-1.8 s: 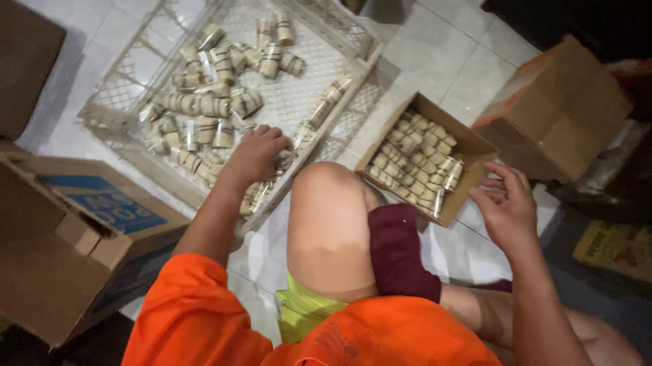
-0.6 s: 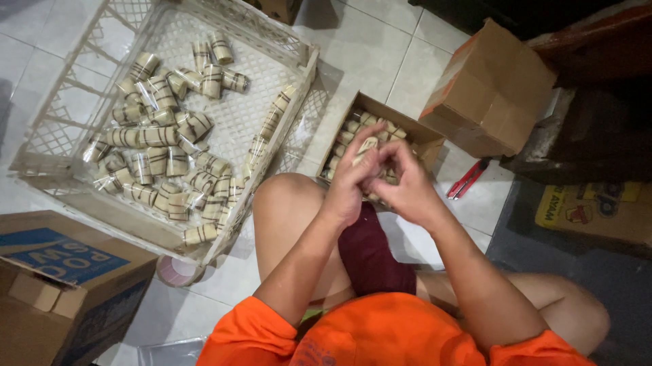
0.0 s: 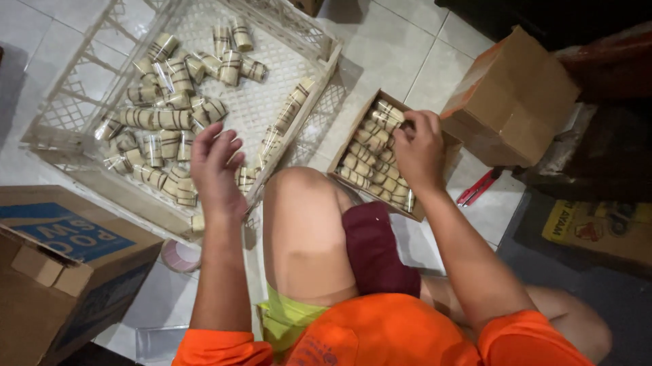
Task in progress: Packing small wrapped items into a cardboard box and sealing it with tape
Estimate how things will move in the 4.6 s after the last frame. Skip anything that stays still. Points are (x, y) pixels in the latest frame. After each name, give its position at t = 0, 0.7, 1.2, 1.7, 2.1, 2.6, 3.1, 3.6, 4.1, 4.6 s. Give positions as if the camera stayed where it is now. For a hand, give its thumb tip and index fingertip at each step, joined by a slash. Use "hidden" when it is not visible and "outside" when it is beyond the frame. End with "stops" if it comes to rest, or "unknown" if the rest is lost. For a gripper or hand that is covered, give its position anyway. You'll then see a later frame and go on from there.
wrapped striped rolls: hidden (216, 167) (226, 147) (277, 148) (401, 170) (385, 178) hidden hidden hidden hidden
wrapped striped rolls: hidden hidden hidden hidden hidden hidden (243, 166) (270, 135) (256, 136) (382, 166)
left hand: (227, 134)/(217, 126) (224, 176)/(201, 154) (241, 150)/(212, 141) (297, 156)/(265, 129) (393, 217)/(363, 124) (230, 191)/(211, 181) (245, 178)/(238, 153) (273, 138)/(267, 128) (264, 141)/(258, 122) (391, 184)/(393, 140)
right hand: (397, 133)/(405, 117) (408, 178)/(415, 152) (454, 205)/(466, 181) (417, 200)/(434, 166) (390, 188)/(399, 153) (385, 196)/(377, 174) (422, 210)/(424, 180) (459, 211)/(473, 178) (443, 206)/(458, 171) (381, 182)/(390, 147)

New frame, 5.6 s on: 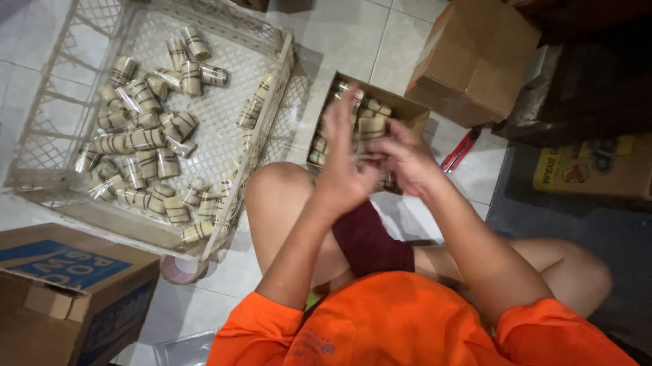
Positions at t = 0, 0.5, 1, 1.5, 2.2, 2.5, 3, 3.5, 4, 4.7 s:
wrapped striped rolls: hidden hidden (259, 106) (261, 78) (416, 122) (384, 113) (382, 116) hidden hidden hidden
wrapped striped rolls: hidden hidden hidden hidden hidden hidden hidden (199, 193) (320, 133) (394, 111)
left hand: (366, 166)/(354, 83) (224, 126)/(203, 102) (259, 117)/(249, 111) (261, 80)/(256, 82) (396, 139)/(388, 94) (367, 161)/(372, 146) (294, 130)/(290, 104) (202, 194)/(195, 194) (338, 140)/(317, 107) (186, 173)/(164, 163)
right hand: (369, 143)/(368, 121) (365, 150)/(361, 123) (382, 158)/(389, 121) (407, 154)/(415, 120) (412, 125)/(430, 102) (382, 133)/(381, 89) (379, 127)/(376, 103) (447, 147)/(450, 118) (362, 177)/(368, 133) (393, 115)/(395, 99)

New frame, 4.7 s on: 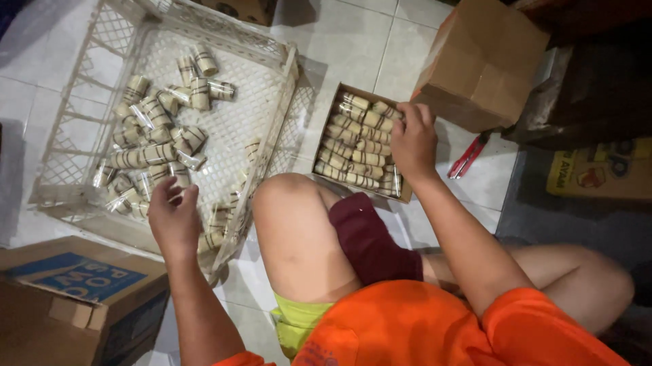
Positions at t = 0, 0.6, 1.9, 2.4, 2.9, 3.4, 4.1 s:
taped plain cardboard box: (481, 64) (481, 64) (481, 64) (481, 64) (440, 45) (422, 29) (410, 37)
left hand: (196, 187)/(175, 178) (237, 161)/(216, 143) (349, 150)/(346, 106) (349, 135)/(322, 102) (331, 129)/(303, 110) (429, 70)/(407, 29) (393, 40)/(387, 61)
right hand: (397, 123)/(399, 108) (408, 138)/(417, 110) (409, 179)/(423, 147) (509, 123)/(533, 110) (461, 97)/(490, 65) (435, 61)/(441, 35) (446, 7)/(466, 9)

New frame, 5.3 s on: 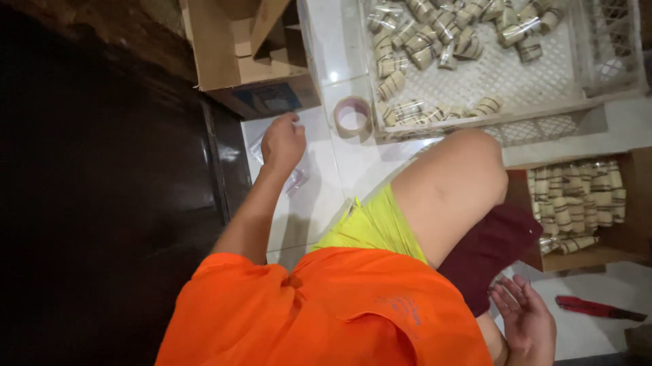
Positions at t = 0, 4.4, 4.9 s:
left hand: (298, 128)/(297, 120) outside outside

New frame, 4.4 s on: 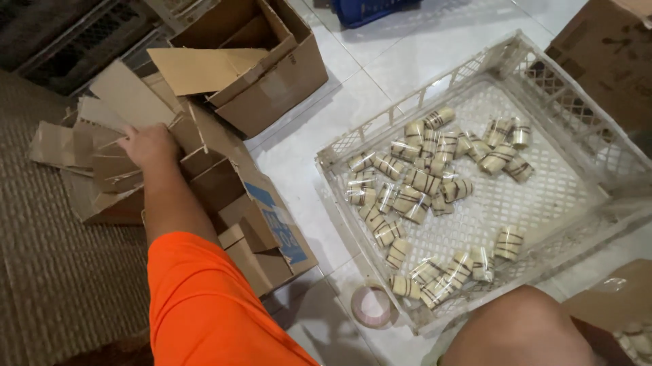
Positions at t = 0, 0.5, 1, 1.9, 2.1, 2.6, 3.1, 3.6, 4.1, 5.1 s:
stack of cardboard pieces: (92, 153) (67, 157) outside outside outside outside outside outside outside outside
left hand: (163, 135)/(160, 131) (120, 160)/(111, 163) outside outside outside outside outside outside outside outside

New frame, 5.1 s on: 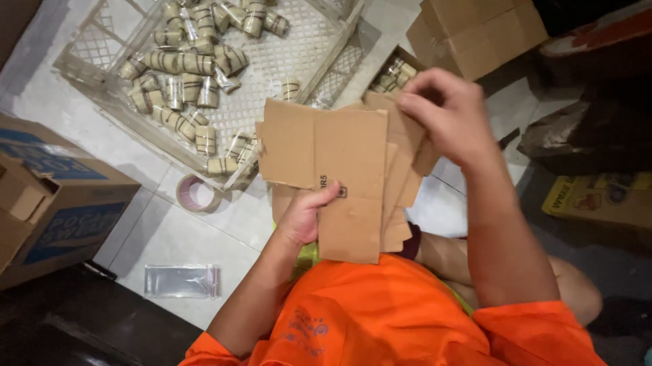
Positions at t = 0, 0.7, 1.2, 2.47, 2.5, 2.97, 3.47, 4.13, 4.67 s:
stack of cardboard pieces: (336, 173) (361, 175) (366, 174) outside outside outside (98, 227) (133, 190) (398, 169)
rectangular cardboard strips: (410, 127) (435, 138) (434, 137) hidden hidden (430, 118) (401, 125) (401, 125) hidden
left hand: (336, 187)/(345, 182) (361, 219)/(366, 205) (363, 191)/(368, 185) (16, 232)/outside (6, 236)/outside (29, 196)/(7, 194) (48, 245)/(48, 214) (141, 208)/(146, 203) (389, 195)/(375, 193)
right hand: (402, 104)/(405, 103) (459, 147)/(437, 136) (425, 134)/(424, 125) unknown

